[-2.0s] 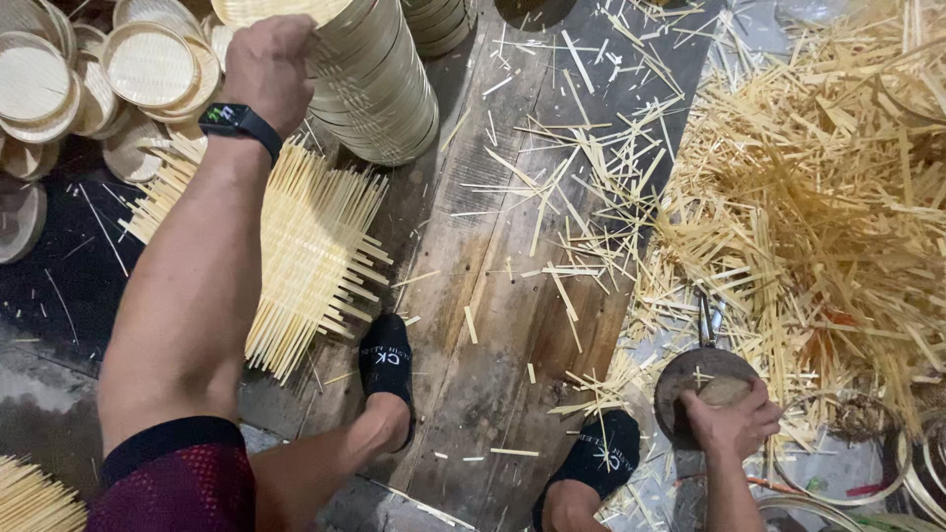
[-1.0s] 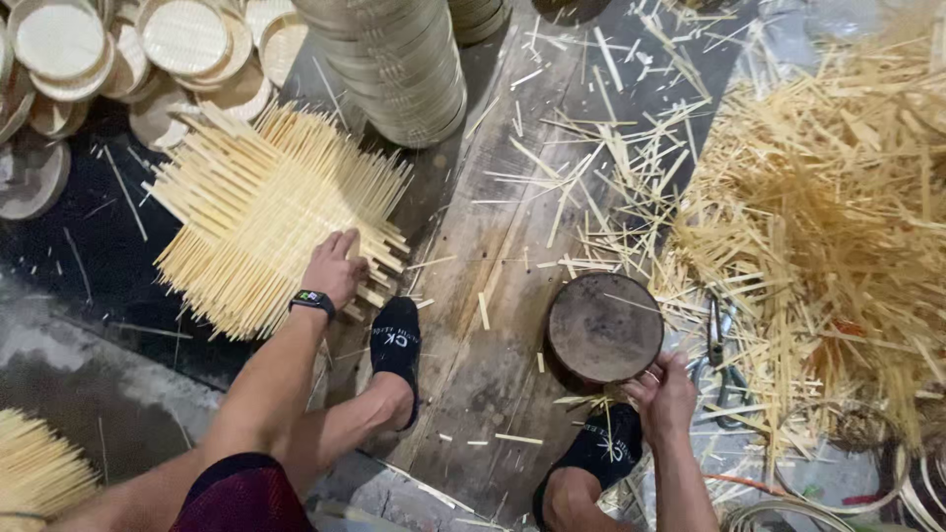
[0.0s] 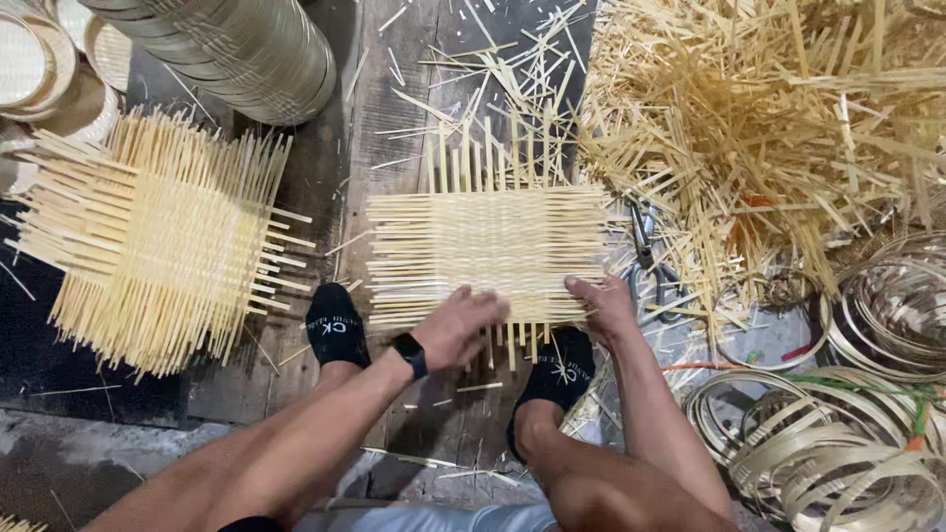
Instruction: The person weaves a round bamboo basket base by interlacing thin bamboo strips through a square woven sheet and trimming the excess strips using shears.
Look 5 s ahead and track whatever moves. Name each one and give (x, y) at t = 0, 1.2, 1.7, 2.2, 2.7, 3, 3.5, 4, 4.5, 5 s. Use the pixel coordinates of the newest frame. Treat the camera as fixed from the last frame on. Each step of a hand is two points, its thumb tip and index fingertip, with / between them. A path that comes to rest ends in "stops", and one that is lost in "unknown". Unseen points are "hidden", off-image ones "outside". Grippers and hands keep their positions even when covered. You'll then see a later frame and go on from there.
thin bamboo hoop: hidden hidden hidden (774, 323) (699, 230) (658, 373) (761, 347) (662, 403) (572, 302) (529, 269)
left hand: (488, 328)/(511, 314) (483, 306)/(505, 272) (490, 316)/(505, 268) (500, 262)/(503, 235) (665, 274)/(675, 259) (642, 286)/(658, 285) (727, 243)/(691, 269) (716, 187)/(674, 294) (525, 211)/(533, 267) (465, 184)/(460, 212)
right hand: (571, 283)/(571, 277) (667, 289)/(679, 282) (733, 313)/(736, 312) (721, 294)/(725, 292) (663, 290)/(675, 285) (695, 305)/(706, 294) (835, 331)/(843, 315) (680, 303)/(709, 293) (605, 225)/(617, 203) (634, 225)/(594, 249)

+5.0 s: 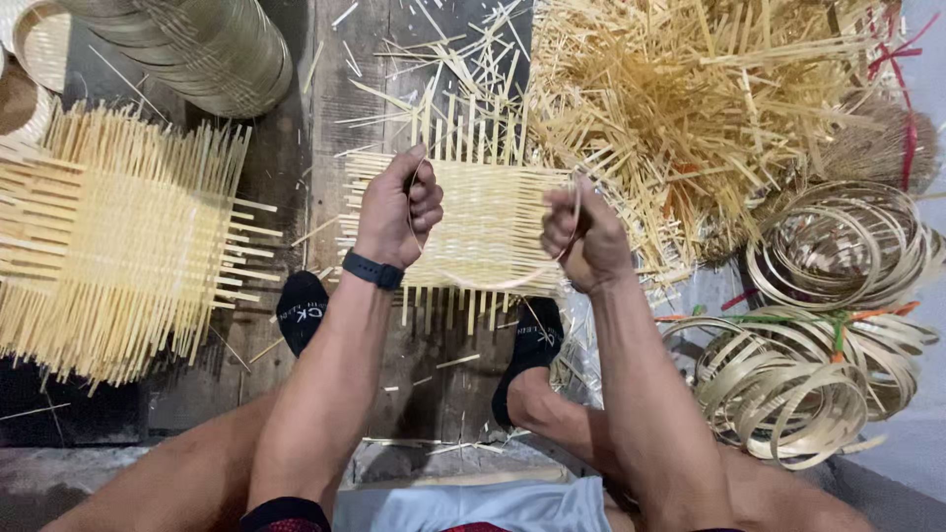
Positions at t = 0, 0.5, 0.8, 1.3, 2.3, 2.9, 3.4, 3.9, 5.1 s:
woven bamboo sheet: (473, 222) (473, 222) (473, 222) (473, 222) (473, 222) (473, 222) (473, 222) (473, 222) (451, 193)
thin bamboo hoop: (492, 229) (491, 246) (485, 236) (472, 253) (464, 216) (459, 224) (460, 227) (464, 229) (456, 234)
left hand: (422, 149)/(420, 177) (427, 169)/(430, 194) (431, 167)/(418, 192) (383, 183)/(395, 213) (399, 195)/(400, 203) (402, 222)/(397, 210) (406, 230)/(401, 219) (409, 232)/(400, 226) (457, 174)/(459, 175)
right hand: (587, 179)/(552, 205) (559, 186)/(579, 237) (578, 188)/(551, 222) (558, 210)/(544, 244) (526, 204)/(530, 210) (515, 222)/(523, 213) (516, 219)/(522, 216) (516, 223)/(520, 219) (464, 175)/(472, 163)

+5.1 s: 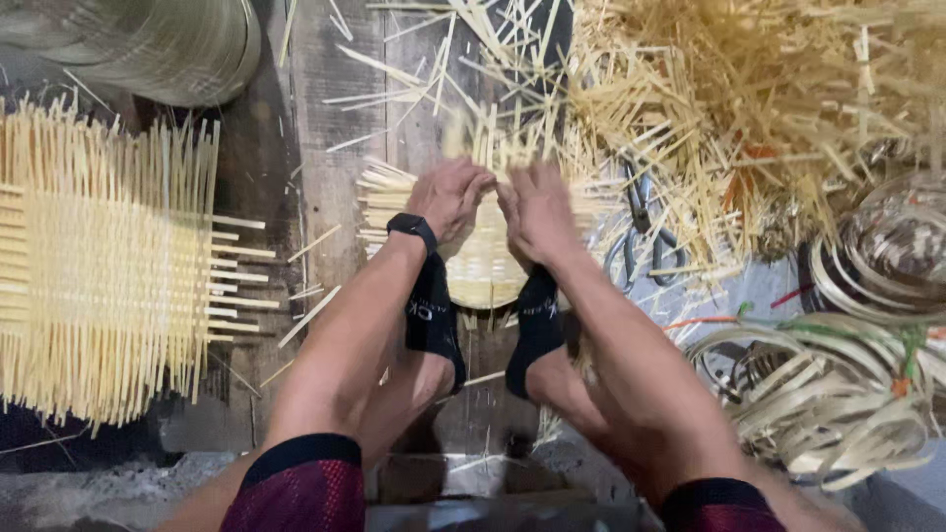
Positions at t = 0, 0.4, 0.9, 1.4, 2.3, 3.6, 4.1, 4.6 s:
round wooden mold with handle: hidden hidden hidden (492, 249) (488, 219) (506, 245) (511, 239) (498, 245)
woven bamboo sheet: (485, 236) (492, 242) (501, 214) (488, 253) (489, 225) (507, 249) (510, 244) (499, 246)
metal shears: (640, 222) (640, 222) (640, 222) (624, 234) (629, 266) (610, 210) (576, 218) (576, 212)
left hand: (488, 179)/(490, 176) (496, 170)/(476, 186) (493, 254)/(505, 253) (500, 282)/(487, 213) (532, 252)/(484, 195) (477, 265)/(525, 231) (533, 258)/(509, 212) (509, 272)/(517, 232)
right hand: (497, 185)/(507, 166) (536, 176)/(525, 198) (721, 255)/(728, 256) (612, 272)/(644, 251) (621, 285)/(649, 286) (616, 236)/(647, 209) (599, 237)/(615, 219) (601, 226)/(623, 214)

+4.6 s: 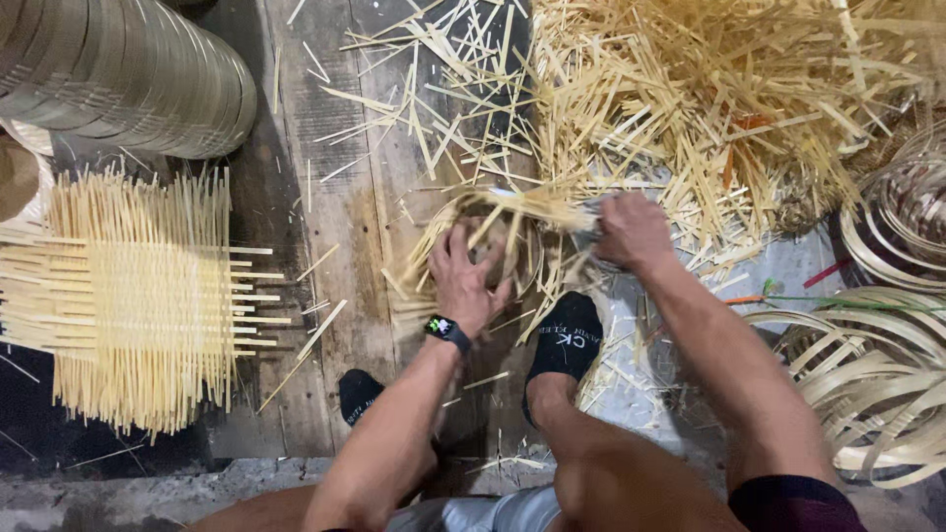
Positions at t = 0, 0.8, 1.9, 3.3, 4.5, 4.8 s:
metal shears: (569, 219) (537, 202) (557, 213) (561, 211) (664, 195) (698, 134)
pile of bamboo scraps: (717, 103) (717, 103) (717, 103) (717, 103) (781, 54) outside
left hand: (503, 283)/(503, 244) (515, 261)/(462, 219) (517, 285)/(495, 229) (517, 297)/(504, 226) (520, 260)/(480, 209) (512, 192)/(455, 126)
right hand: (596, 229)/(616, 215) (575, 219)/(586, 210) (587, 231)/(605, 215) (590, 219)/(610, 207) (662, 208)/(682, 212) (710, 158)/(718, 148)

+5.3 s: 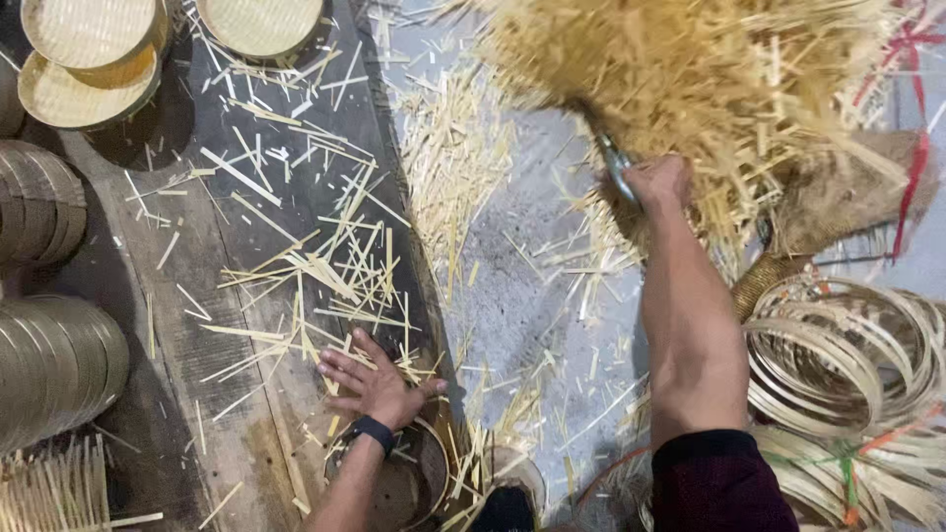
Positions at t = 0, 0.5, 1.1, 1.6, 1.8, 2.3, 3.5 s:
round wooden mold with handle: (396, 473) (396, 473) (396, 473) (396, 473) (396, 458) (403, 457) (448, 480)
woven bamboo sheet: (396, 473) (396, 473) (396, 473) (396, 473) (396, 458) (403, 457) (382, 459)
thin bamboo hoop: hidden hidden (403, 470) (405, 469) (398, 455) (405, 454) (385, 454)
metal shears: (609, 152) (567, 367) (571, 459) stops
pile of bamboo scraps: (695, 81) (652, 158) stops
left hand: (443, 382)/(350, 334) (452, 389)/(354, 335) (392, 409)/(382, 402) (386, 411)/(374, 407) (334, 442)/(332, 441) (354, 475)/(355, 469) (317, 452)/(336, 446)
right hand: (610, 172)/(633, 177) (569, 390)/(590, 376) (444, 443)/(448, 436) (444, 438)/(452, 435) (458, 462)/(459, 457) (464, 459)/(467, 453) (476, 487)/(463, 437)

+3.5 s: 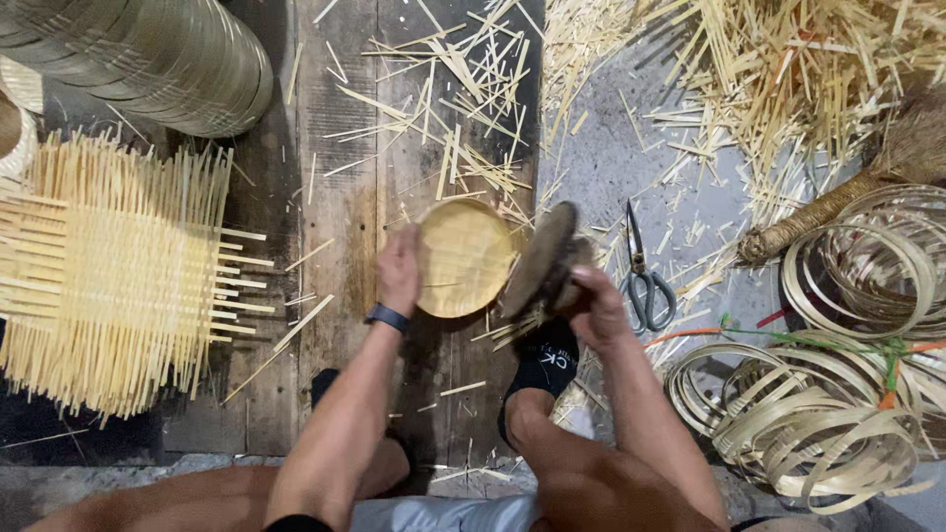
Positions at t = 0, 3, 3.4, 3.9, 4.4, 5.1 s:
round wooden mold with handle: (547, 266) (671, 301) (624, 286) (462, 256) (452, 246) (452, 246)
orange and green string: (884, 347) (884, 347) (884, 347) (884, 347) (873, 390) hidden
left hand: (412, 234)/(420, 241) (287, 228)/(282, 190) (370, 279)/(372, 234) (376, 255)/(371, 226) (324, 255)/(319, 224) (272, 241)/(267, 211)
right hand: (576, 272)/(556, 248) (615, 331)/(698, 297) (668, 292)/(618, 270) (503, 272)/(509, 259) (782, 366)/(785, 369) outside

